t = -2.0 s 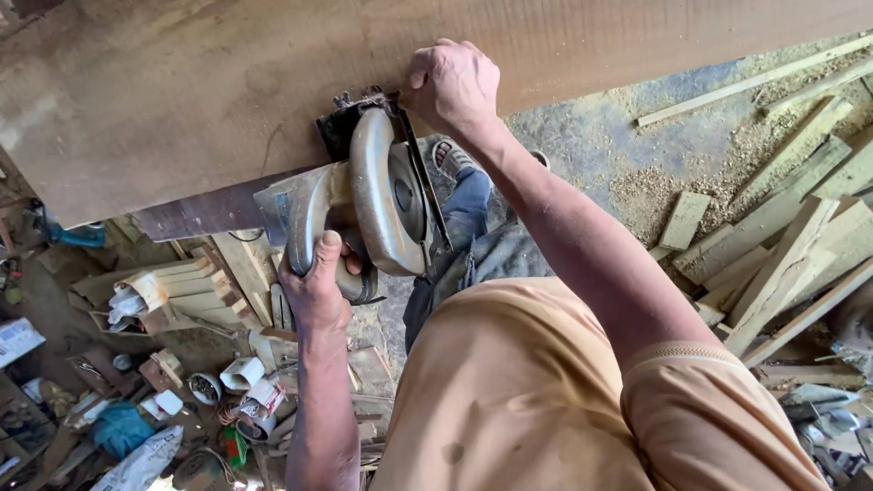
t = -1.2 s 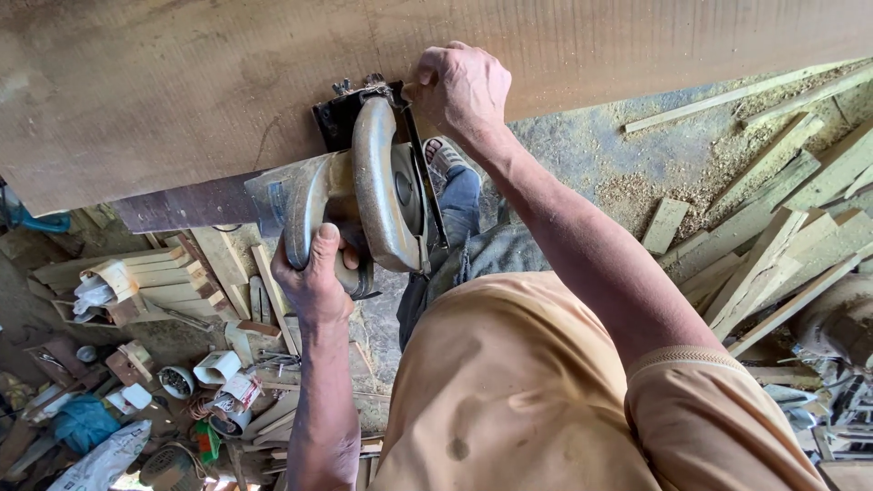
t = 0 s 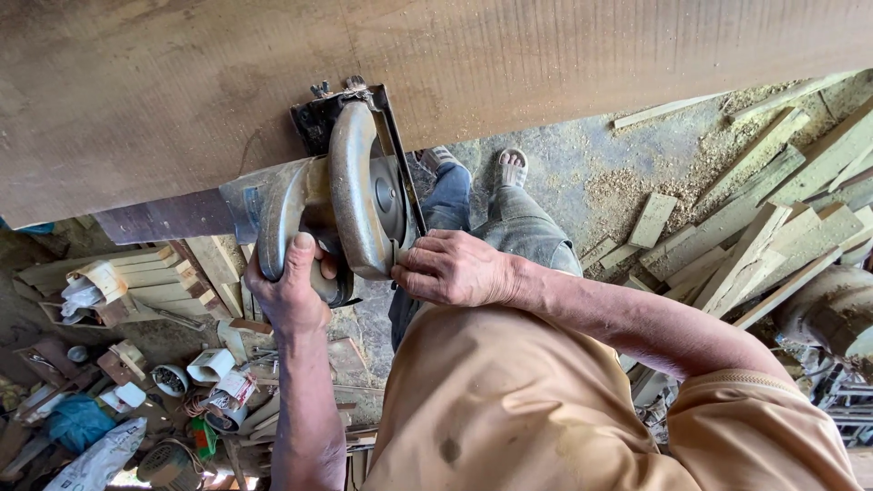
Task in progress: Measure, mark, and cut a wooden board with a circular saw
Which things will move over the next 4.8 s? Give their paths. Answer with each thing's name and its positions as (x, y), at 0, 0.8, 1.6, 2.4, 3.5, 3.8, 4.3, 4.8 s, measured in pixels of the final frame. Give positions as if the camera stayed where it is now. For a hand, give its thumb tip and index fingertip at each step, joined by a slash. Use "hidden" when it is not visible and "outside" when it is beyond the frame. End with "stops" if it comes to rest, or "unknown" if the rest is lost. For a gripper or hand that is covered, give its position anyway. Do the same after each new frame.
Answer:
silver circular saw: (331, 194) (322, 188) (317, 169) (312, 150) (303, 123) (302, 119) (296, 119) (291, 117)
left hand: (309, 232)/(315, 255) (300, 225)/(302, 241) (291, 205)/(295, 226) (279, 183)/(282, 205) (269, 157)/(278, 184) (266, 151)/(272, 177) (261, 152)/(267, 171) (270, 152)/(271, 168)
right hand: (399, 286)/(401, 277) (366, 98)/(383, 26) (361, 71)/(391, 13) (357, 44)/(394, 6) (343, 20)/outside (345, 19)/outside (338, 13)/outside (344, 15)/outside

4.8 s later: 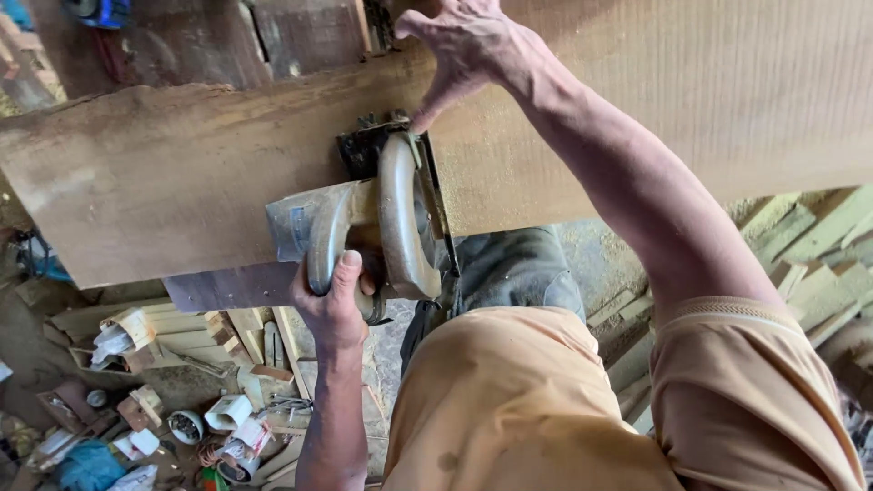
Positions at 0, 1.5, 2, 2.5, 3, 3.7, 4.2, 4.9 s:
silver circular saw: (368, 221) (354, 182) (350, 156) (346, 141) (342, 126) (340, 117) (334, 86) (323, 154)
long wide wooden board: (641, 98) (641, 98) (641, 98) (641, 98) (641, 98) (641, 98) (744, 71) (737, 65)
left hand: (352, 254)/(349, 264) (329, 202)/(328, 220) (318, 173)/(320, 194) (312, 155)/(314, 177) (303, 137)/(306, 162) (301, 124)/(304, 154) (290, 101)/(293, 123) (282, 210)/(253, 189)
right hand: (416, 141)/(400, 29) (403, 81)/(426, 59) (398, 50)/(427, 52) (389, 31)/(422, 43) (384, 13)/(409, 29) (383, 2)/(413, 23) (406, 8)/(429, 43) (479, 76)/(480, 40)

